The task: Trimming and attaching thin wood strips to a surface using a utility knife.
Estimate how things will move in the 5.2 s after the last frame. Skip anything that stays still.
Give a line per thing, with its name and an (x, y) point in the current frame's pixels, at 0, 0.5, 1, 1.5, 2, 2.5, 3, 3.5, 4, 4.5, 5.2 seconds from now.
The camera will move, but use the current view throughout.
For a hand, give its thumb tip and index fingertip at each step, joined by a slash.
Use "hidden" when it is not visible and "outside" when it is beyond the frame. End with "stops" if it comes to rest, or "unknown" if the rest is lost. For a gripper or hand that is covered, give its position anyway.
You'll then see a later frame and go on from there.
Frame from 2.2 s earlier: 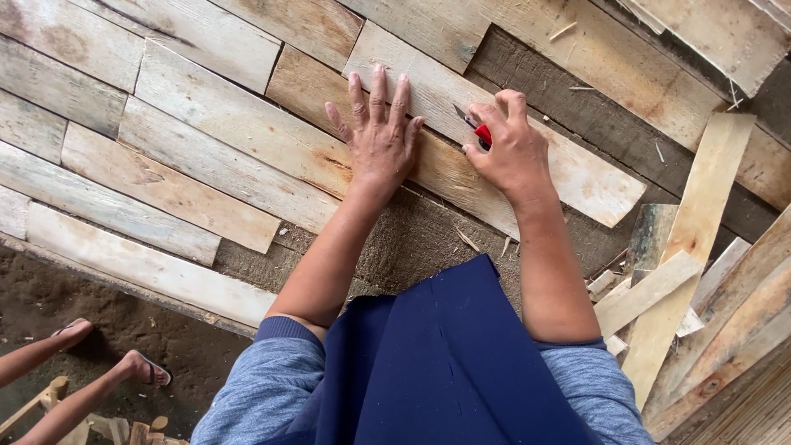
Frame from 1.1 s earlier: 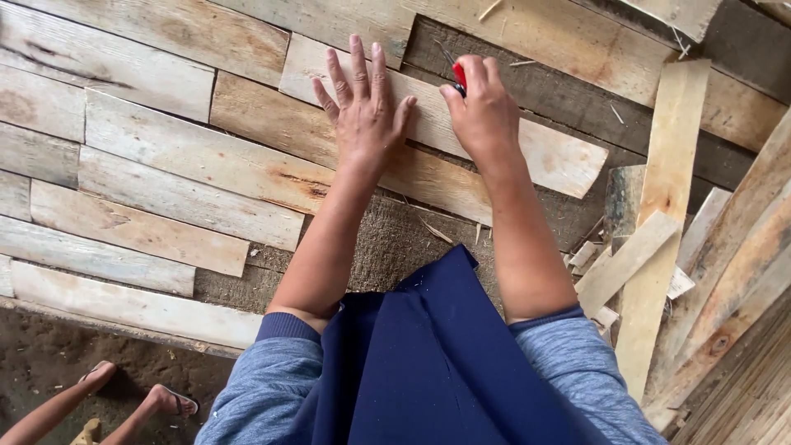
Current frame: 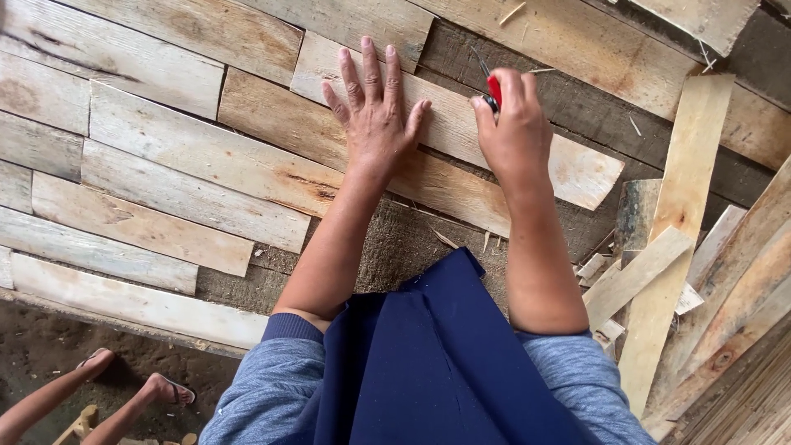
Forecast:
red utility knife: (493, 90) (532, 171) (536, 196) (541, 206) (563, 260) (571, 258) (575, 264) (573, 262) (609, 261) stops
wide pale pinkish wood strip: (456, 120) (456, 140) (466, 159) (464, 162) (454, 158) stops
left hand: (428, 100)/(387, 49) (440, 151)/(402, 107) (444, 172)/(413, 127) (443, 174)/(410, 132) (438, 223)/(412, 183) (437, 223)/(412, 184) (441, 226)/(418, 187) (441, 227)/(417, 187) (441, 198)/(405, 160) stops
right hand: (480, 97)/(495, 76) (502, 200)/(540, 136) (510, 215)/(546, 159) (517, 215)/(548, 175) (537, 251)/(555, 251) (540, 252)/(557, 247) (545, 257)/(560, 250) (544, 256)/(559, 249) (584, 251)/(628, 243) (580, 247)/(621, 237) (581, 248)/(626, 237)

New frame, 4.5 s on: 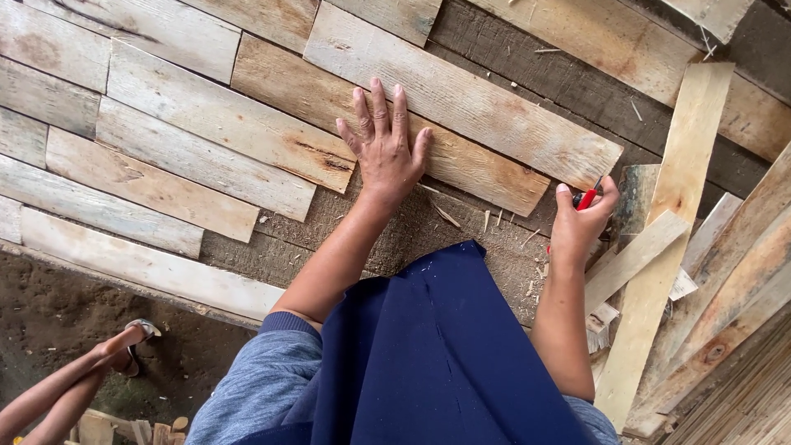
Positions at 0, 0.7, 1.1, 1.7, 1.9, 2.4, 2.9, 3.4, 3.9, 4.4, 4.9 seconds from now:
red utility knife: (586, 199) (588, 198) (581, 210) (422, 242) (402, 251) (366, 201) (346, 181) (348, 186) (325, 236) (326, 236) (346, 207)
left hand: (432, 128)/(393, 87) (432, 127)/(393, 87) (434, 139)/(396, 96) (395, 256)/(389, 222) (371, 274)/(364, 241) (310, 240)/(300, 208) (266, 154)/(249, 112) (271, 154)/(242, 113) (267, 198)/(245, 160) (268, 202)/(256, 164) (276, 176)/(260, 136)
right hand: (564, 189)/(605, 178) (565, 189)/(609, 177) (563, 192)/(601, 184) (411, 252)/(421, 236) (391, 266)/(399, 241) (352, 210)/(357, 195) (325, 192)/(344, 154) (329, 189)/(344, 154) (310, 237)/(323, 209) (308, 236)/(319, 210) (335, 205)/(346, 184)

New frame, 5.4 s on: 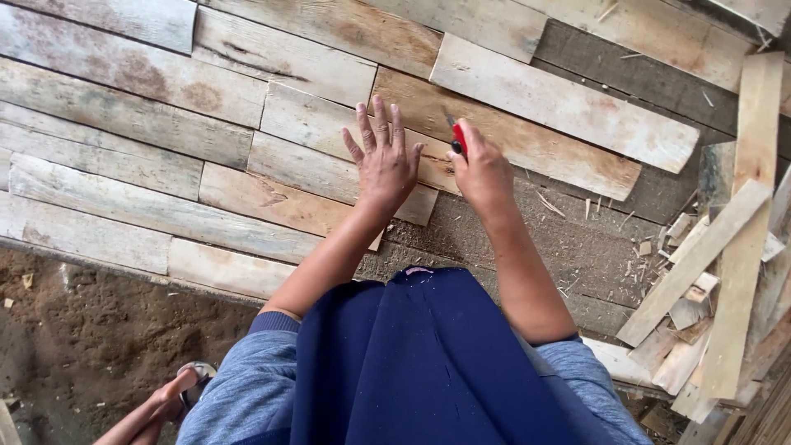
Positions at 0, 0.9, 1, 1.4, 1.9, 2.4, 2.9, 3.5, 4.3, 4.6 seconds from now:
red utility knife: (459, 137) (410, 132) (410, 133) (410, 134) (470, 128) (501, 124) (505, 105) (505, 109) (532, 136) (503, 165)
left hand: (419, 145)/(393, 107) (393, 134)/(376, 99) (392, 136)/(379, 100) (392, 136)/(380, 100) (401, 129)/(388, 91) (462, 106)/(450, 61) (469, 105)/(468, 67) (471, 103)/(465, 71) (456, 104)/(459, 73) (459, 127)/(469, 87)
right hand: (452, 152)/(460, 119) (412, 152)/(413, 121) (411, 152)/(413, 121) (410, 152)/(413, 123) (463, 140)/(472, 120) (493, 129)/(505, 111) (495, 109)/(517, 79) (491, 115)/(516, 82) (519, 139)/(548, 113) (495, 161)/(504, 158)

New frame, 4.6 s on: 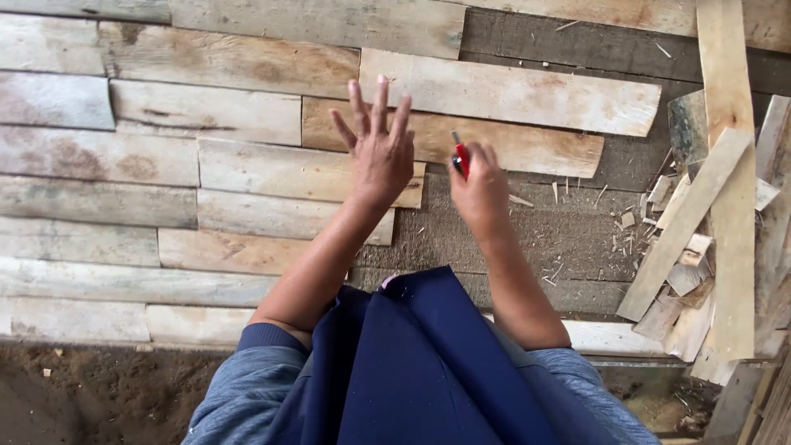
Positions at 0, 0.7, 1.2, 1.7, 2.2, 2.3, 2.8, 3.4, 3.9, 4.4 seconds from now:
red utility knife: (461, 159) (513, 232) (552, 179) (603, 158) (599, 151) (597, 152) (631, 153) (574, 207) (555, 247) (612, 261)
short narrow wood strip: (685, 224) (685, 224) (685, 224) (685, 224) (685, 224) (685, 224) (685, 224) (685, 224) (685, 224) (660, 210)
left hand: (406, 132)/(403, 91) (435, 256)/(442, 225) (462, 246)/(461, 207) (508, 185)/(497, 150) (517, 179)/(501, 143) (514, 179)/(499, 144) (511, 184)/(496, 147) (523, 248)/(529, 210) (483, 262)/(488, 231) (511, 283)/(521, 247)
right hand: (451, 158)/(460, 151) (500, 245)/(517, 232) (534, 191)/(546, 181) (575, 163)/(581, 161) (567, 157)/(577, 151) (567, 157)/(577, 152) (602, 146)/(621, 145) (556, 207)/(569, 192) (551, 257)/(568, 246) (603, 261)/(616, 253)

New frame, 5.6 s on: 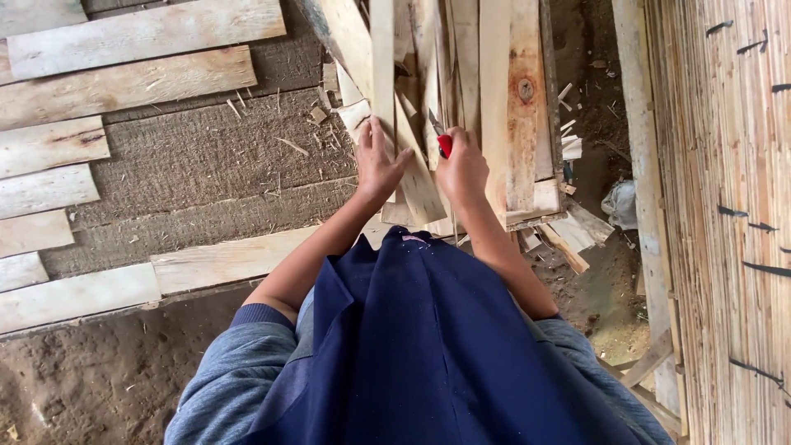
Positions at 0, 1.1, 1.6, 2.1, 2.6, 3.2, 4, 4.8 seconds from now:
red utility knife: (444, 145) (510, 139) (309, 161) (278, 137) (331, 134) (363, 101) (437, 84) (316, 202)
short narrow wood strip: (382, 64) (357, 61) (357, 61) (357, 61) (357, 61) (357, 61) (394, 11) (246, 156)
long yellowish wood strip: (378, 96) (363, 79) (363, 79) (363, 79) (363, 79) (363, 79) (391, 35) (429, 40)
long pale wood strip with a reddish-brown end: (494, 80) (452, 99) (212, 136) (188, 166) (221, 120) (228, 123) (248, 137) (263, 132)
left hand: (412, 152)/(374, 113) (428, 140)/(417, 104) (245, 147)/(242, 138) (198, 180)/(175, 120) (216, 146)/(193, 120) (246, 142)/(211, 116) (271, 160)/(240, 119) (277, 160)/(263, 129)
right hand: (441, 147)/(447, 139) (474, 149)/(490, 125) (312, 177)/(301, 125) (290, 152)/(256, 117) (347, 141)/(320, 112) (374, 110)/(358, 84) (427, 99)/(446, 85) (313, 211)/(309, 170)

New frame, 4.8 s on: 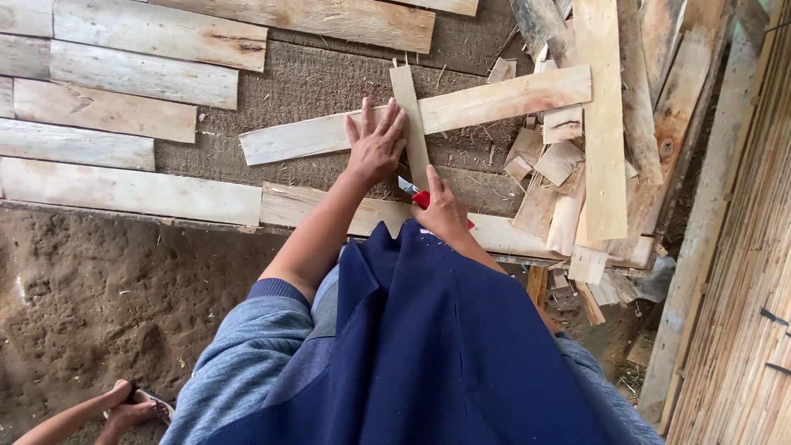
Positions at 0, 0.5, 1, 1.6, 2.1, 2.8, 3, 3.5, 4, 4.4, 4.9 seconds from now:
red utility knife: (423, 199) (422, 199) (451, 146) (421, 128) (423, 152) (420, 126) (419, 127) (423, 157) (419, 120) (422, 144) (478, 131)
left hand: (404, 146)/(404, 112) (415, 146)/(410, 108) (408, 160)/(406, 112) (407, 165)/(406, 116) stops
right hand: (415, 207)/(429, 167) (414, 207)/(428, 166) (436, 147)/(449, 137) (410, 134)/(426, 131) (415, 162)/(433, 155) (409, 134)/(426, 131) (411, 134)/(428, 131) (416, 167)/(432, 157) (411, 130)/(428, 124) (414, 154)/(430, 147) (459, 132)/(476, 121)

